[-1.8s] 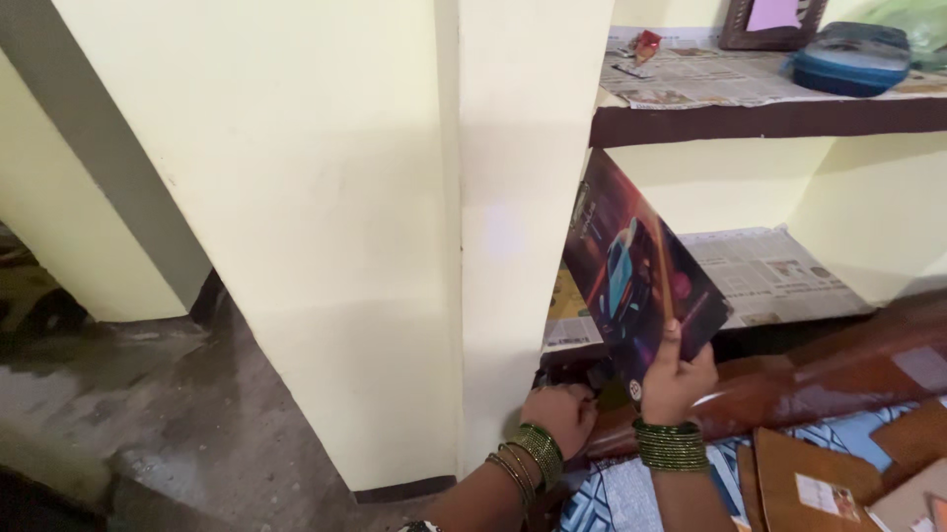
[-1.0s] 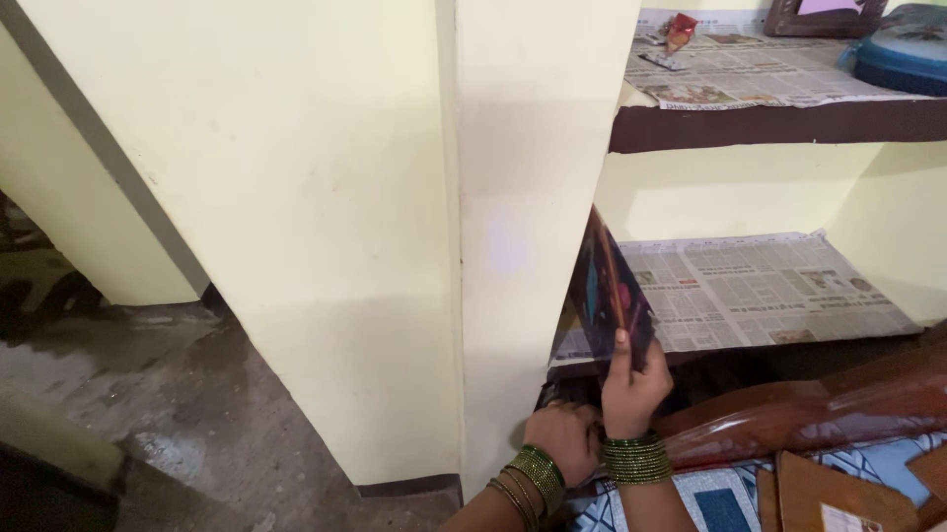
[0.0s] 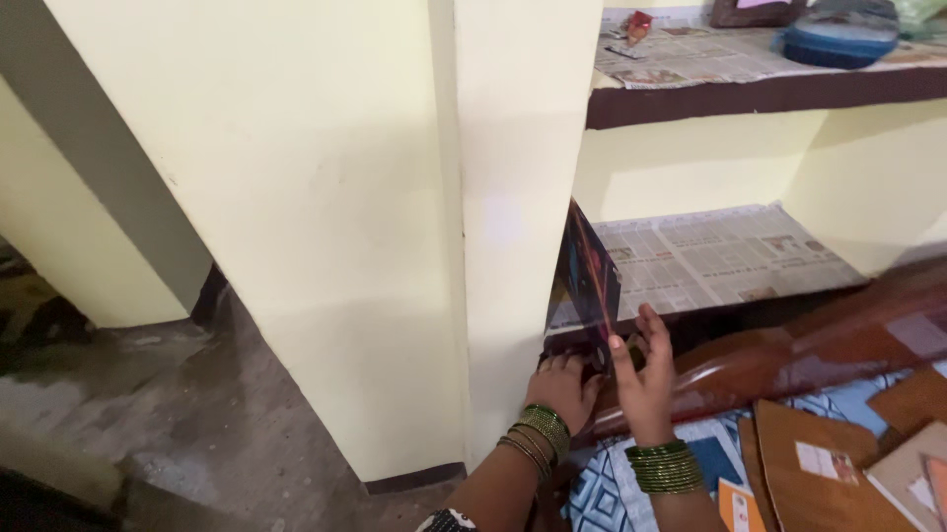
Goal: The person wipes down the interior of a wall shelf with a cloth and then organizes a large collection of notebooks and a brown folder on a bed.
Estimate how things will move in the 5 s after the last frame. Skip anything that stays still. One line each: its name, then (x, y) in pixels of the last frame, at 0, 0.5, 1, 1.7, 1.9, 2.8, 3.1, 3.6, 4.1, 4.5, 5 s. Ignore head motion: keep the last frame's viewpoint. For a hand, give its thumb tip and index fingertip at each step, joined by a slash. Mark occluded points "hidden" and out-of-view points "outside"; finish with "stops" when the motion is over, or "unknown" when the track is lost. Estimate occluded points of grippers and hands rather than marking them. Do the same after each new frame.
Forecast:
left hand: (597, 379)/(579, 358) (564, 458)/(543, 408) outside outside outside unknown
right hand: (614, 340)/(649, 307) (613, 450)/(650, 415) outside outside outside unknown

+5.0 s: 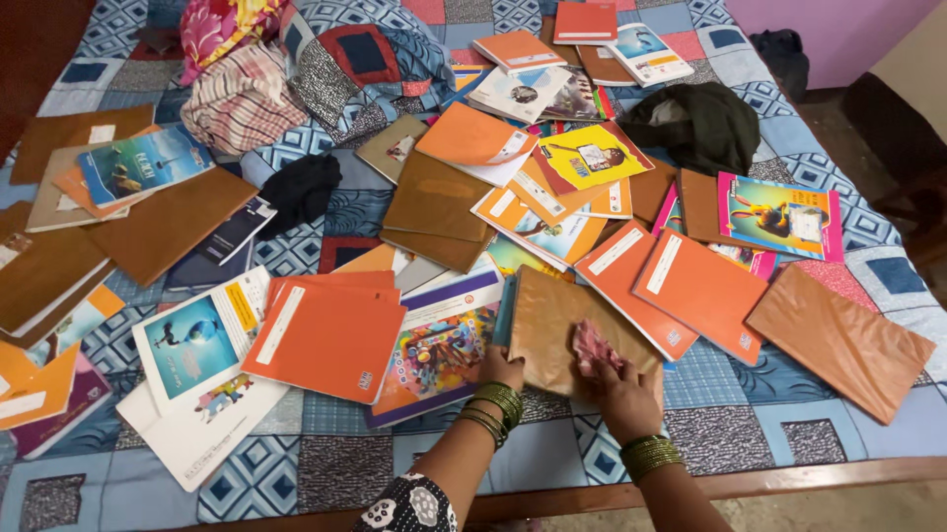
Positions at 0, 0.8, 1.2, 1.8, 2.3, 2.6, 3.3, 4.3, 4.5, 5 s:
brown paper-covered notebook: (580, 335) (485, 325) (520, 300) (501, 330) (514, 328) stops
small pink cloth: (596, 350) (595, 366) (635, 343) (512, 326) (449, 329) (447, 325) (503, 283) (555, 297) (532, 307) (492, 284)
left hand: (523, 357)/(504, 351) (424, 333)/(419, 324) (451, 321)/(447, 312) (431, 369)/(422, 337) (441, 371)/(427, 325) (442, 374)/(430, 331) (452, 370)/(427, 329) stops
right hand: (598, 382)/(598, 360) (602, 390)/(615, 374) (639, 379)/(654, 350) (530, 356)/(536, 329) (458, 377)/(448, 346) (454, 372)/(444, 347) (491, 316)/(489, 290) (559, 336)/(554, 308) (528, 351)/(530, 321) (485, 321)/(488, 293)

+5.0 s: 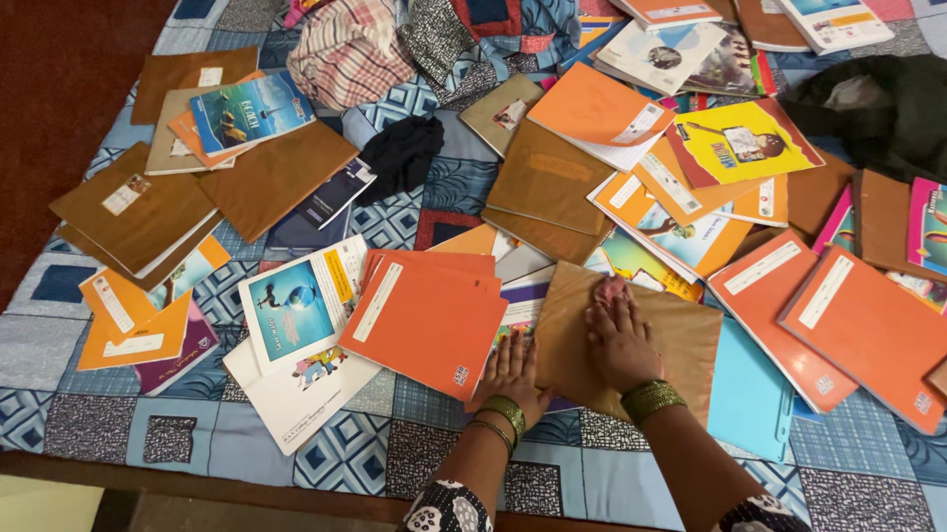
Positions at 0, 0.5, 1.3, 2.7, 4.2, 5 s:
brown paper-covered notebook: (626, 346) (626, 346) (626, 346) (621, 350) (626, 339) (613, 375)
small pink cloth: (613, 301) (570, 298) (599, 356) (705, 375) (710, 372) (716, 375)
left hand: (554, 390)/(530, 336) (557, 389)/(529, 336) (554, 388)/(525, 335) (551, 328)/(537, 328) (598, 336)/(613, 321) (575, 443)/(589, 421)
right hand: (592, 335)/(598, 303) (560, 336)/(560, 302) (592, 399)/(589, 365) (679, 408)/(695, 371) (695, 394)/(698, 369) (712, 382)/(705, 363)

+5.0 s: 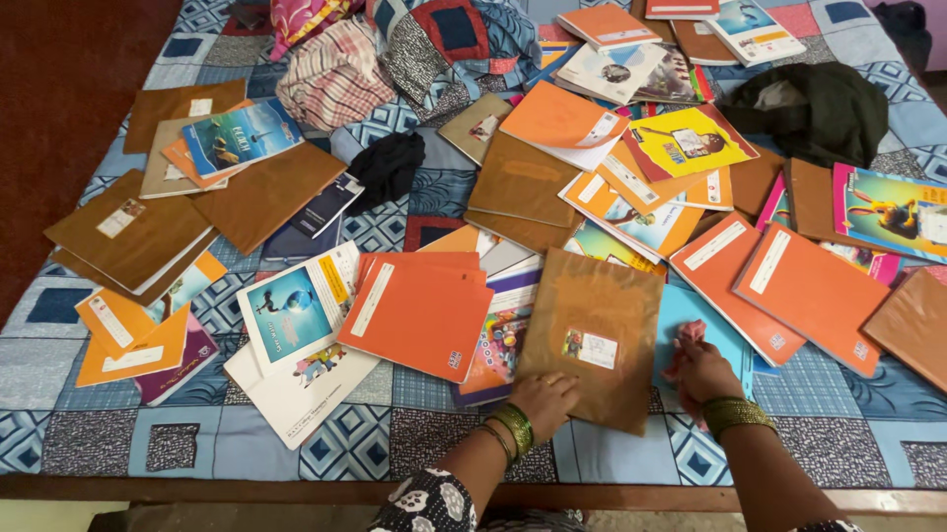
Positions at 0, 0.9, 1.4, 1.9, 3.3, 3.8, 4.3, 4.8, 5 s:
brown paper-covered notebook: (592, 337) (626, 352) stops
small pink cloth: (687, 346) (586, 342) (583, 344) (567, 325) (662, 283) (692, 313) (668, 315) (593, 322) (585, 342)
left hand: (565, 415)/(576, 394) (550, 402)/(548, 343) (556, 397)/(549, 324) (556, 401)/(545, 329) (561, 400)/(554, 325) (562, 401)/(555, 327) (561, 402)/(554, 326) (554, 401)/(552, 326) (551, 391)/(552, 324)
right hand: (683, 352)/(676, 337) (586, 396)/(577, 351) (587, 397)/(576, 354) (558, 358)/(555, 323) (647, 300)/(656, 279) (674, 336)/(686, 306) (650, 335)/(656, 307) (580, 348)/(586, 323) (569, 369)/(576, 335)

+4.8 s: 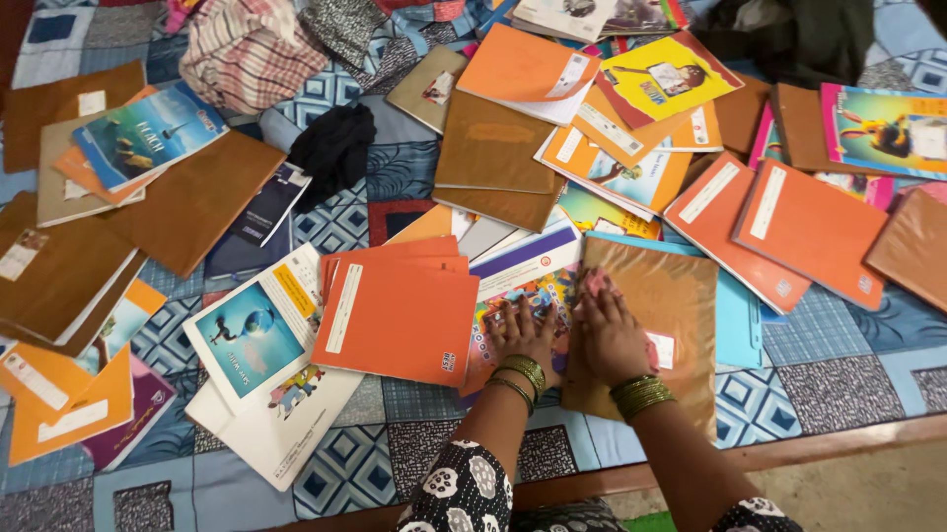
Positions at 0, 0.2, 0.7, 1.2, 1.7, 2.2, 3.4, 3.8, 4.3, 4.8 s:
brown paper-covered notebook: (644, 334) (644, 334) (644, 334) (644, 334) (644, 334) (638, 335) (683, 231) (599, 329) (589, 339) (589, 339)
small pink cloth: (595, 293) (590, 316) (596, 367) (659, 376) (680, 366) (707, 365) (693, 359) (699, 361) (701, 365) (639, 355)
left hand: (565, 384)/(552, 303) (559, 373)/(552, 300) (570, 381)/(549, 300) (565, 380)/(553, 303) (559, 375)/(553, 335) (571, 373)/(546, 351) (584, 265)/(591, 249) (538, 390)/(552, 376) (530, 417)/(521, 361) (523, 403)/(496, 340)
right hand: (585, 322)/(587, 294) (576, 347)/(579, 310) (589, 403)/(584, 370) (648, 414)/(647, 379) (666, 401)/(673, 363) (679, 406)/(698, 356) (684, 378)/(681, 354) (688, 385)/(685, 361) (699, 378)/(694, 354) (631, 394)/(634, 341)

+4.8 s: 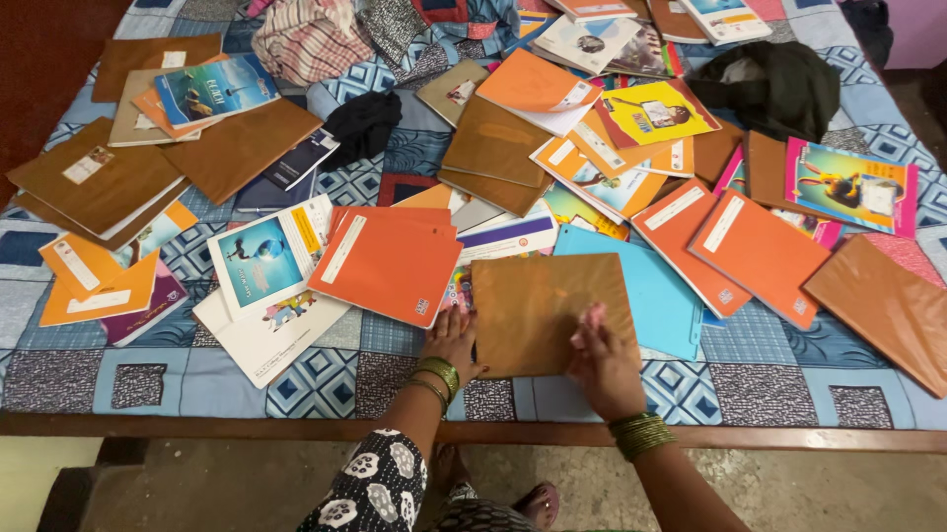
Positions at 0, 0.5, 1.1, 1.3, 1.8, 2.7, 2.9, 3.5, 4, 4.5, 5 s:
brown paper-covered notebook: (552, 315) (552, 315) (552, 315) (552, 315) (552, 315) (552, 315) (552, 315) (549, 318) (549, 316) (556, 307) (600, 276)
small pink cloth: (592, 328) (505, 333) (548, 297) (581, 293) (631, 314) (642, 356) (640, 357) stops
left hand: (487, 368)/(472, 309) (481, 362)/(479, 309) (482, 364)/(477, 312) (482, 362)/(478, 312) (481, 366)/(476, 312) (487, 361)/(484, 307) (516, 373)/(535, 328) (550, 384)/(552, 332) (548, 364)/(570, 331) (546, 355)/(574, 327) (576, 301)/(589, 267)
right hand: (581, 363)/(589, 314) (509, 374)/(498, 340) (541, 335)/(537, 304) (564, 325)/(570, 295) (607, 344)/(622, 310) (617, 383)/(632, 353) (618, 382)/(632, 352) (617, 383)/(629, 354) (618, 388)/(631, 354) (626, 379)/(627, 361) (629, 365)/(628, 348)

